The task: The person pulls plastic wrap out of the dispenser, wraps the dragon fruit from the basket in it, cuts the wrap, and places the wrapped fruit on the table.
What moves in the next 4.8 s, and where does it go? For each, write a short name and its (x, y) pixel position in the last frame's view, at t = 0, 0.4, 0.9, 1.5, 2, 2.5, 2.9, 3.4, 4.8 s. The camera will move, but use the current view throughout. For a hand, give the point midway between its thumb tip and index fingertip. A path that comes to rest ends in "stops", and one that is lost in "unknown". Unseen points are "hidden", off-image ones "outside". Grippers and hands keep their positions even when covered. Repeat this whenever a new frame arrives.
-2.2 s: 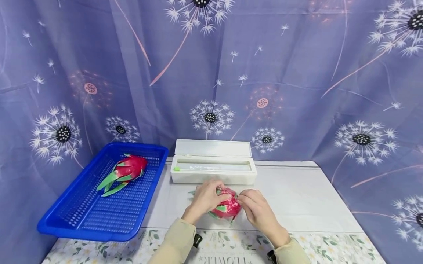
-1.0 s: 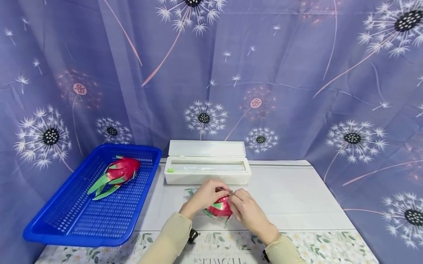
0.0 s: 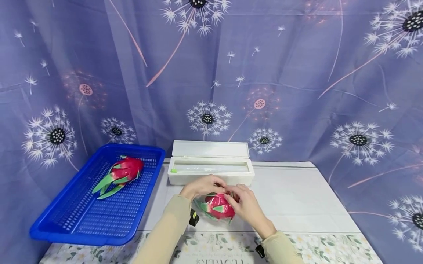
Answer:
left hand: (230, 192) (226, 187) (221, 194) (217, 191) (204, 200) (205, 199) (187, 192) (188, 197) (193, 197)
right hand: (228, 192) (228, 196) (225, 193) (222, 196) (228, 198) (225, 198) (238, 188) (237, 188) (233, 188)

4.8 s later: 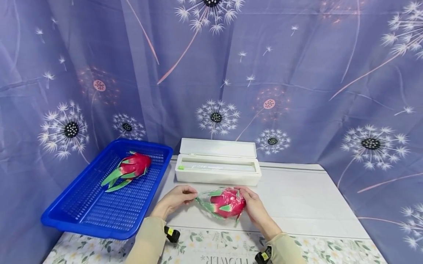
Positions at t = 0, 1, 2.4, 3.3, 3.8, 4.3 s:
left hand: (199, 195) (205, 189) (217, 193) (222, 201) (222, 197) (222, 203)
right hand: (240, 188) (241, 188) (230, 193) (235, 193) stops

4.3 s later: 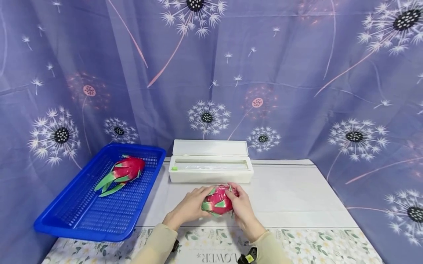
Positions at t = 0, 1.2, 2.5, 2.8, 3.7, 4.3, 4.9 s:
dragon fruit in plastic wrap: (217, 200) (249, 187) (289, 180) (289, 180) (287, 183) (293, 188) (293, 188)
left hand: (215, 200) (247, 189) (283, 179) (283, 178) (278, 183) (261, 176) (214, 167)
right hand: (228, 187) (262, 174) (302, 171) (302, 171) (307, 171) (287, 155) (256, 159)

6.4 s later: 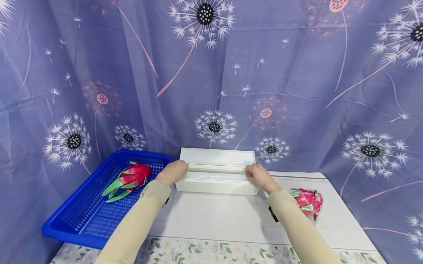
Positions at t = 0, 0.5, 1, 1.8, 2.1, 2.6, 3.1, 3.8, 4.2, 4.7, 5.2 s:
sheet of clear plastic wrap: (216, 171) (216, 171) (216, 168) (219, 167) (218, 165) (219, 160) (219, 155) (219, 149) (221, 145) (222, 142) (222, 138)
left hand: (186, 172) (189, 172) (185, 170) (185, 160) (185, 156) (185, 148) (184, 138) (182, 123) (182, 116) (183, 109) (181, 100)
right hand: (248, 175) (249, 174) (251, 174) (258, 165) (259, 161) (260, 153) (263, 143) (268, 129) (272, 123) (276, 118) (279, 109)

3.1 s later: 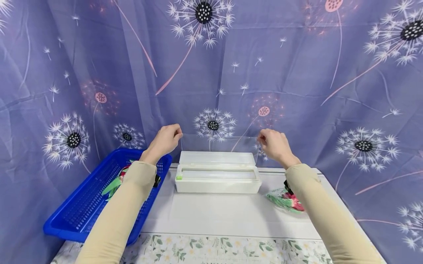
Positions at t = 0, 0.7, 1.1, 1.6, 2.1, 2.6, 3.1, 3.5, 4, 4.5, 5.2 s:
sheet of clear plastic wrap: (218, 153) (219, 146) (220, 142) (221, 139) (222, 134) (221, 131) (221, 128) (221, 127) (221, 134) (221, 162) (223, 199)
left hand: (184, 136) (182, 121) (182, 114) (183, 107) (181, 98) (177, 91) (175, 85) (173, 84) (168, 103) (169, 156) (174, 226)
right hand: (261, 140) (266, 126) (270, 120) (274, 115) (277, 106) (277, 99) (280, 94) (281, 91) (282, 112) (286, 175) (282, 234)

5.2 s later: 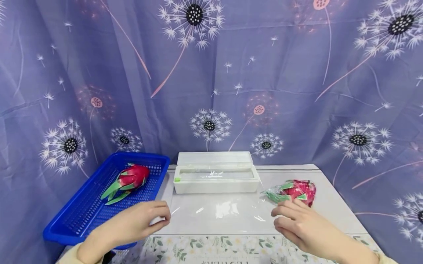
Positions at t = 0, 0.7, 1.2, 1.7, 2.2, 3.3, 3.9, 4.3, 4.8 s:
sheet of clear plastic wrap: (219, 198) (218, 218) (218, 224) (217, 226) stops
left hand: (171, 226) outside outside outside outside (171, 256) (156, 200) (136, 179) (136, 171)
right hand: (277, 229) (271, 263) outside outside outside (264, 235) (246, 210) (243, 215) (244, 216)

